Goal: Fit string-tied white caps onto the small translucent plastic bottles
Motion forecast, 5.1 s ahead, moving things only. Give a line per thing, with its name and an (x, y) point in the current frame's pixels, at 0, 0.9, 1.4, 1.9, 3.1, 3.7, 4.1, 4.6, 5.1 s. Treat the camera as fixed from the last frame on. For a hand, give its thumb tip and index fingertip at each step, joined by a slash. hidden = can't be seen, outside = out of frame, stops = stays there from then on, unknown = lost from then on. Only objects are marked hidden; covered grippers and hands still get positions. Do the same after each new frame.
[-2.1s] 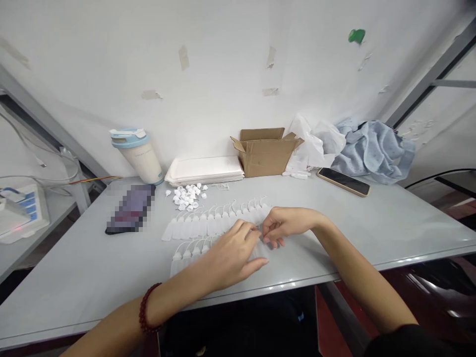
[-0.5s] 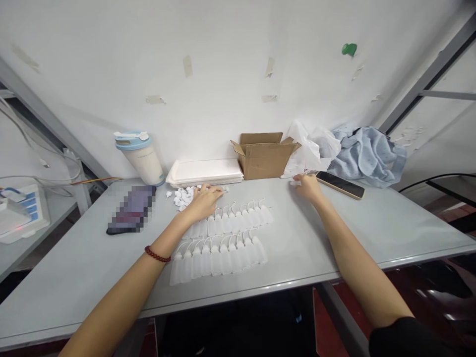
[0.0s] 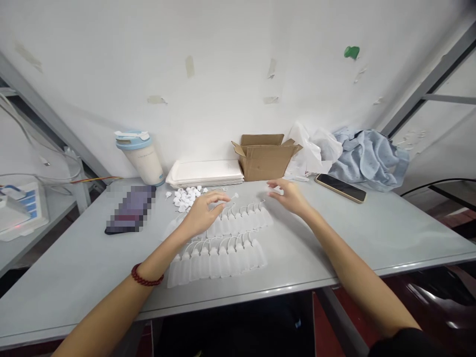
small translucent plastic bottle: (275, 191) (252, 212) (251, 215) (250, 215) (246, 213) (244, 219) (245, 218) stops
translucent nozzle tip with string: (234, 197) (240, 212) (241, 213) (240, 213) (240, 208) (241, 210) (243, 206) (244, 206) (247, 206)
left hand: (225, 204)/(231, 202) (238, 214)/(241, 217) (241, 215)/(241, 217) (241, 216)/(243, 216) (242, 215)/(241, 213) (241, 214)/(241, 216) (245, 223)/(248, 206) (246, 228)/(251, 208) (248, 230)/(252, 206)
right hand: (268, 193)/(266, 185) (247, 214)/(241, 208) (244, 220)/(240, 213) (244, 220)/(240, 212) (243, 220)/(238, 209) (243, 217)/(235, 213) (246, 213)/(236, 208) (248, 210)/(238, 206) (249, 206)/(242, 210)

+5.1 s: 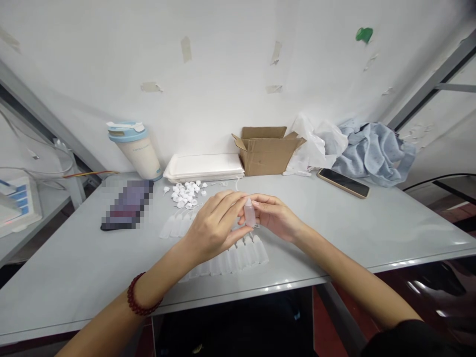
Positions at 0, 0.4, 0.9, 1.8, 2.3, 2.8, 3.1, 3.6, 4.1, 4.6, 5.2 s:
small translucent plastic bottle: (250, 215) (252, 221) (272, 246) (271, 255) stops
small translucent plastic bottle: hidden hidden hidden hidden hidden hidden hidden (289, 172) (285, 176) (242, 204) (243, 205)
translucent nozzle tip with string: (248, 201) (248, 207) hidden hidden hidden (264, 239) stops
translucent nozzle tip with string: hidden hidden hidden hidden hidden hidden hidden hidden (218, 180) (224, 193) (230, 197)
left hand: (250, 226)/(254, 201) (251, 228)/(257, 208) (276, 259)/(274, 240) (275, 264)/(266, 252) (273, 264)/(268, 248) (215, 186)/(217, 189) (214, 185)/(220, 183) (219, 186)/(224, 187) (218, 183)/(220, 185) (228, 196)/(226, 195) (229, 202)/(236, 200)
right hand: (251, 202)/(244, 206) (252, 205)/(245, 212) (275, 238)/(277, 244) (279, 246)/(279, 248) (276, 249)/(278, 248) (286, 178)/(285, 181) (295, 179)/(289, 167) (293, 181)/(287, 170) (293, 179)/(284, 173) (247, 206)/(236, 195) (244, 210)/(238, 195)

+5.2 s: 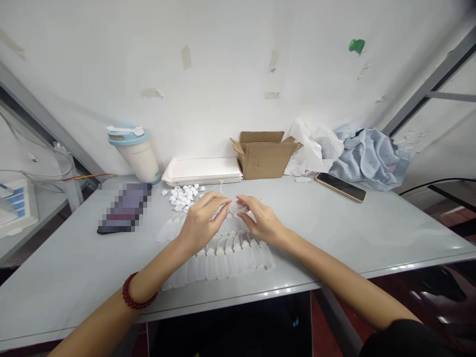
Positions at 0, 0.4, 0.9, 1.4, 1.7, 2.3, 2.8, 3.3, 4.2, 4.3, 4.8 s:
small translucent plastic bottle: (241, 208) (238, 211) (238, 208) (247, 217) (272, 246) (278, 257) (274, 250) stops
small translucent plastic bottle: (303, 179) (303, 179) (303, 179) (303, 179) (303, 179) (303, 179) (303, 179) (302, 180) (291, 179) (276, 179) (242, 205)
translucent nozzle tip with string: (228, 200) (232, 203) (235, 200) (243, 206) hidden hidden hidden (269, 242) stops
left hand: (226, 205)/(233, 203) (229, 208)/(237, 207) (230, 209)/(237, 204) (250, 225)/(251, 209) (278, 260)/(275, 241) (281, 265)/(271, 253) (277, 250)/(267, 238) unknown
right hand: (241, 213)/(235, 198) (240, 214)/(231, 201) (238, 210)/(235, 202) (248, 215)/(246, 211) (279, 238)/(275, 243) (283, 247)/(279, 252) (281, 235)/(283, 241) (308, 182)/(301, 174) (284, 180)/(281, 173) (276, 183)/(275, 178) (248, 211)/(252, 205)

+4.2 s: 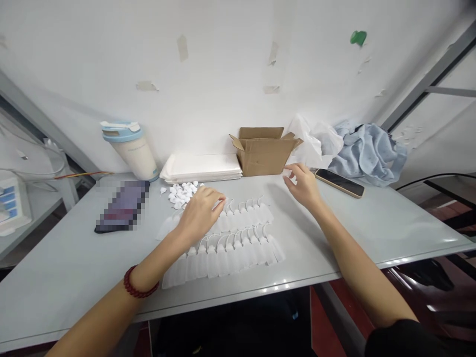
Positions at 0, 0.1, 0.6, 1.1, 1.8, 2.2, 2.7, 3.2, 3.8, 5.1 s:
small translucent plastic bottle: (292, 176) (276, 175) (244, 202) (243, 200) (246, 203) (246, 204) (247, 202) (251, 199) (248, 203) (247, 210)
translucent nozzle tip with string: (224, 200) (226, 198) (231, 198) (233, 196) (243, 195) (243, 194) (245, 193) (246, 192) (242, 197) hidden
small white cap: hidden hidden hidden hidden hidden hidden hidden (201, 192) (226, 199) (239, 210)
left hand: (223, 201)/(226, 203) (224, 200)/(227, 202) (229, 199)/(231, 199) (230, 200)/(236, 200) (237, 211)/(252, 204) (236, 207)/(247, 200) (235, 208)/(246, 206) (200, 192)/(203, 189) (228, 200)/(226, 198) (243, 212)/(242, 214)
right hand: (285, 177)/(282, 170) (277, 179)/(276, 174) (249, 208)/(254, 201) (249, 209)/(253, 209) (248, 211)/(244, 195) (246, 214)/(245, 199) (245, 213)/(245, 199) (248, 206)/(248, 196) (245, 211)/(243, 199) (247, 210)/(242, 210)

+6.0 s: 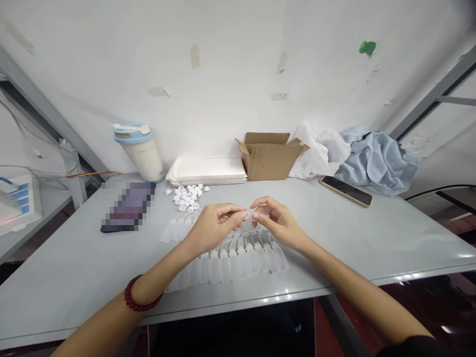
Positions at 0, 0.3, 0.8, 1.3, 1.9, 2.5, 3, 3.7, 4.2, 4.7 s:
small translucent plastic bottle: (251, 216) (252, 216) (252, 216) (253, 210) (254, 211) (251, 214) (251, 214) (255, 222) (255, 217) (267, 192)
small white cap: (245, 214) (246, 215) (247, 217) (239, 210) (241, 211) (241, 216) (241, 214) (245, 221) (246, 218) (259, 188)
left hand: (248, 214)/(250, 218) (248, 217)/(250, 224) (250, 219)/(251, 223) (245, 214)/(245, 211) (245, 213)/(244, 223) (244, 218)/(243, 222) (246, 217)/(242, 226) (247, 223)/(239, 235) (240, 220)/(243, 219) unknown
right hand: (252, 214)/(251, 211) (252, 214)/(251, 211) (250, 216)/(249, 212) (254, 212)/(249, 209) (256, 211)/(249, 206) (256, 209)/(252, 211) (256, 208)/(254, 211) (254, 212)/(256, 223) (253, 208)/(266, 222) (267, 192)/(263, 187)

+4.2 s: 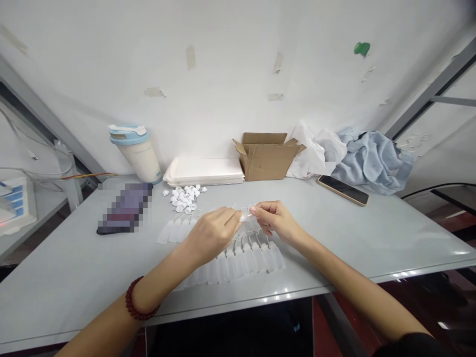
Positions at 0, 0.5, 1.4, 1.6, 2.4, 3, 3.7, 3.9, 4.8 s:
small translucent plastic bottle: (251, 217) (265, 191) stops
small translucent plastic bottle: hidden (269, 219) (269, 219) (268, 218) (268, 214) (252, 215) (251, 218) (251, 220) (253, 216)
small white cap: (242, 218) (257, 188) stops
small white cap: hidden hidden (182, 206) (185, 204) (219, 207) (240, 214) (239, 216) (237, 215) (239, 212)
right hand: (250, 208)/(263, 222) (264, 192)/(260, 187) (268, 189)/(265, 186) (266, 206)/(273, 209) (268, 209)/(276, 212) (247, 218)/(254, 215) (247, 221)/(249, 218) (245, 225)/(248, 218) (247, 219)/(253, 217)

